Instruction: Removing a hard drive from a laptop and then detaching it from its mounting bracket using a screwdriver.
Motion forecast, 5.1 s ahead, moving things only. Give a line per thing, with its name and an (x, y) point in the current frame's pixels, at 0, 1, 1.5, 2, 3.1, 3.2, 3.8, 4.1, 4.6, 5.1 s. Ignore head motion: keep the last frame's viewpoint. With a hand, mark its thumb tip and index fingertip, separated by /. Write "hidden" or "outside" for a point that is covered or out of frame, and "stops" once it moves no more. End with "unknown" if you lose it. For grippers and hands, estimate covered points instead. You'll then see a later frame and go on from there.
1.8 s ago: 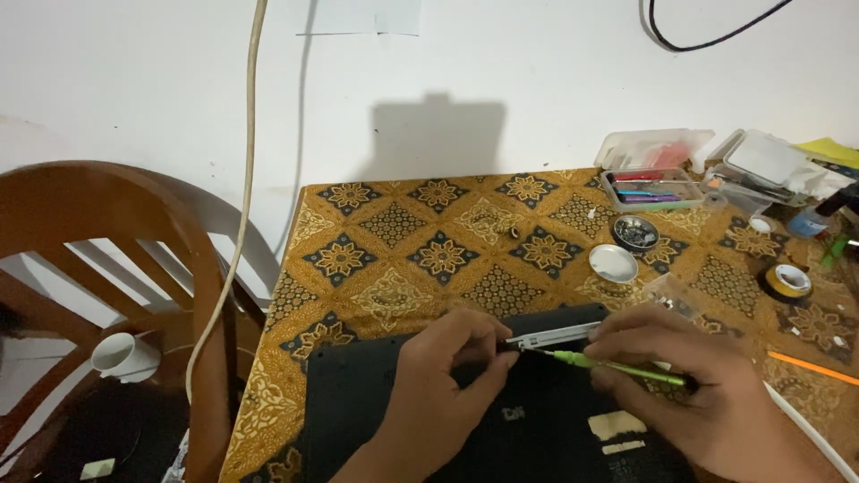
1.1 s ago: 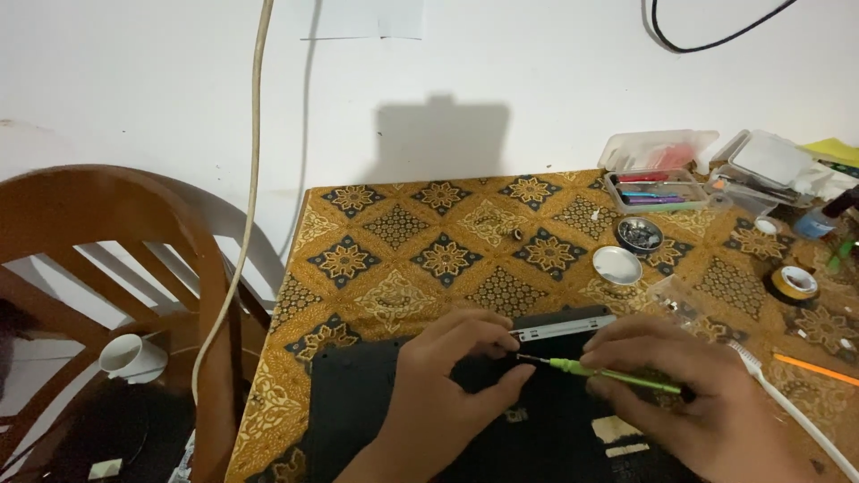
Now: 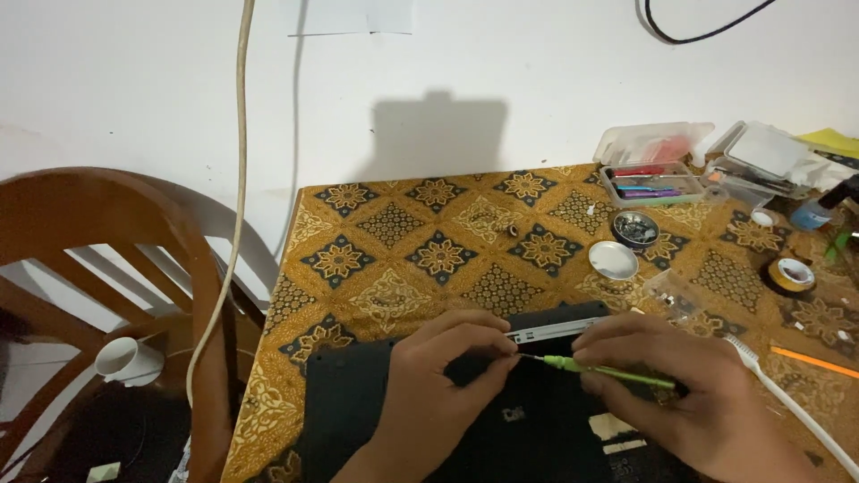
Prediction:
green screwdriver: (604, 372) (613, 361) (615, 360) (619, 361) (607, 385) (608, 384) (620, 346) (617, 334) (611, 333) (607, 330)
left hand: (515, 355)/(515, 346) (518, 353)/(522, 343) (519, 354)/(521, 339) (525, 364)/(521, 339) (518, 352)/(521, 341) (519, 353)/(520, 342) (518, 357)/(515, 340) (513, 351)/(511, 342) (511, 348)/(503, 338) (510, 348)/(499, 339)
right hand: (591, 385)/(575, 364) (583, 378)/(589, 363) (587, 369)/(595, 359) (593, 369)/(603, 360) (579, 396)/(598, 354) (576, 394)/(609, 350) (585, 356)/(606, 344) (598, 358)/(664, 307) (592, 356)/(646, 304) (592, 354)/(643, 298)

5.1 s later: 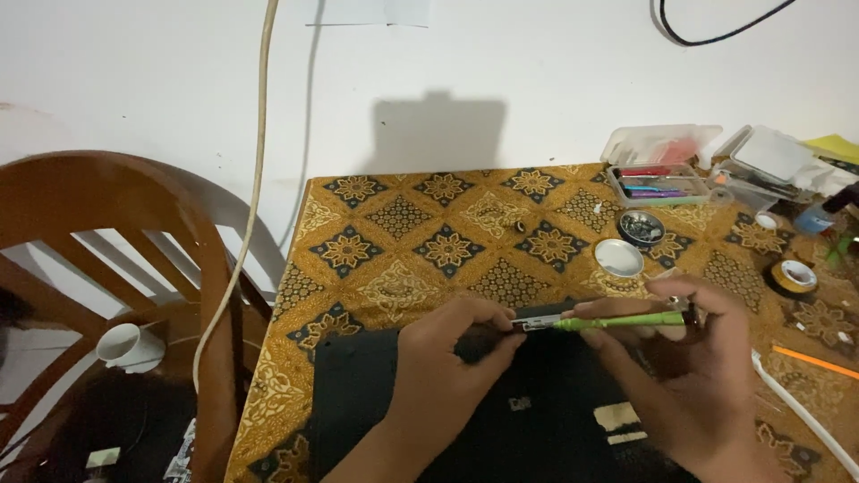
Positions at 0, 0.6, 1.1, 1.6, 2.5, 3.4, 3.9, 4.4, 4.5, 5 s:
green screwdriver: (615, 321) (621, 299) (614, 299) (611, 304) (612, 310) (563, 289) (558, 295) (566, 297) stops
right hand: (599, 344)/(651, 290) (609, 313)/(663, 267) (602, 320)/(646, 265) (599, 322)/(642, 272) (592, 333)/(644, 279) (545, 315)/(538, 255) (548, 321)/(544, 282) (528, 316)/(546, 307) (532, 318)/(537, 303) (543, 319)/(547, 311)

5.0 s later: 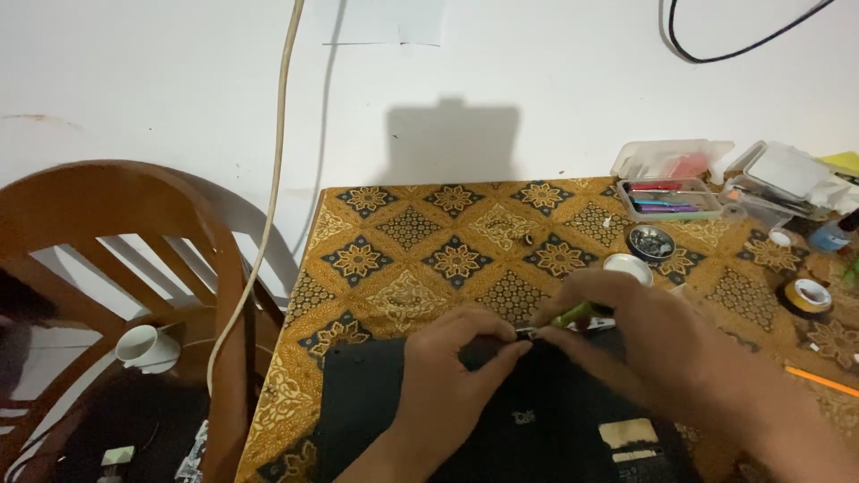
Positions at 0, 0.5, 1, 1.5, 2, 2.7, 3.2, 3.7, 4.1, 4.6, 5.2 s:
green screwdriver: (572, 315) (573, 313) (568, 307) (565, 310) (567, 312) (568, 318) (566, 311) (569, 315) (565, 313) (668, 281) (679, 337)
hard drive in metal bracket: (550, 334) (549, 334) (548, 331) (544, 335) (545, 334) (543, 336) (541, 335) (542, 337) (540, 336) (546, 337) (594, 367)
left hand: (526, 345)/(518, 337) (526, 342)/(517, 334) (526, 340)/(518, 334) (525, 342)/(516, 332) (526, 341)/(518, 335) (525, 344)/(516, 336) (523, 341)/(514, 334) (526, 345)/(516, 336) (525, 342)/(514, 339) (512, 337)/(510, 308) (542, 377)/(540, 332)
right hand: (547, 333)/(551, 325) (547, 331)/(563, 318) (554, 335)/(570, 286) (545, 332)/(561, 313) (558, 341)/(557, 290) (558, 341)/(543, 323) (548, 345)/(565, 296) (566, 342)/(558, 281) (556, 344)/(569, 286) (666, 312)/(634, 279) (648, 384)/(637, 355)

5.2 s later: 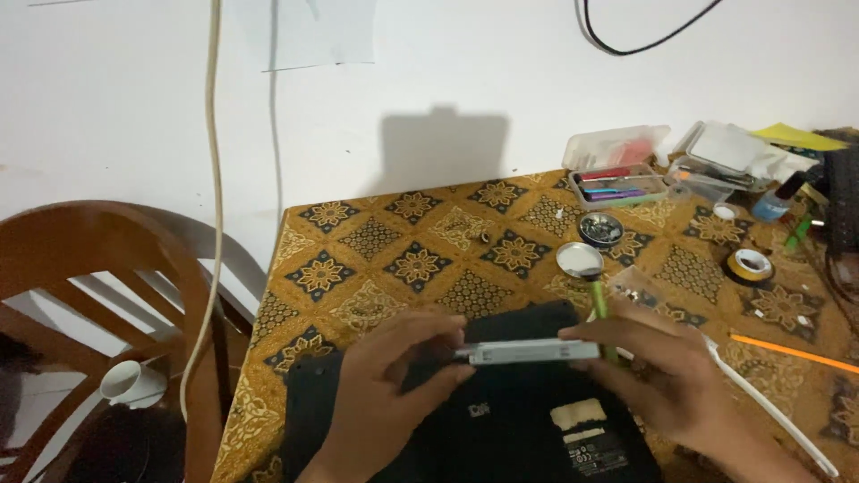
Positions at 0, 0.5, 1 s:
green screwdriver: (603, 317) (610, 325) (578, 341)
hard drive in metal bracket: (523, 353) (528, 369) (458, 359)
left hand: (471, 367)/(467, 325) (473, 376)/(485, 349) (429, 341)/(441, 350)
right hand: (580, 364)/(567, 338) (597, 378)/(571, 348) (565, 383)/(559, 384)

